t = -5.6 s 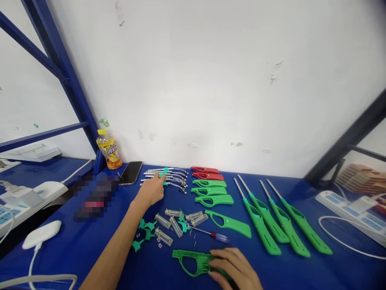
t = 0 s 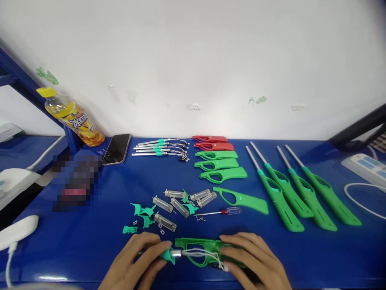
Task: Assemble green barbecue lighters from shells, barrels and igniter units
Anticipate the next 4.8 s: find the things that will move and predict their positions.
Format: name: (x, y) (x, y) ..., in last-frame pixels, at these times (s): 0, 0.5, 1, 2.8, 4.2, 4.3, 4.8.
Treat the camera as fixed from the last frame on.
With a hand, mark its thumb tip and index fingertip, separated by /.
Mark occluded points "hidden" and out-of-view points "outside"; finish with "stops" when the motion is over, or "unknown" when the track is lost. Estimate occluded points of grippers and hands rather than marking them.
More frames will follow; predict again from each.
metal barrel with wired igniter: (164, 201) (174, 246) (170, 246) (166, 247) (168, 246) stops

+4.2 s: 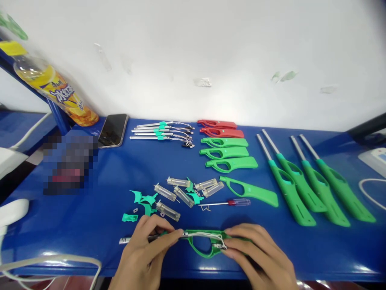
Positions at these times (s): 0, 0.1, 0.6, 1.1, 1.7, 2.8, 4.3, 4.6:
teal plastic trigger: (195, 197) (195, 197) (195, 197) (195, 197) (195, 197) (195, 197) (203, 244) (203, 243)
left hand: (168, 235)/(186, 229) (173, 233)/(188, 226) (169, 232)/(186, 229) (169, 233)/(186, 236) (170, 232)/(181, 240) (168, 230)/(185, 229) (174, 247)/(197, 235) (170, 250)/(195, 235)

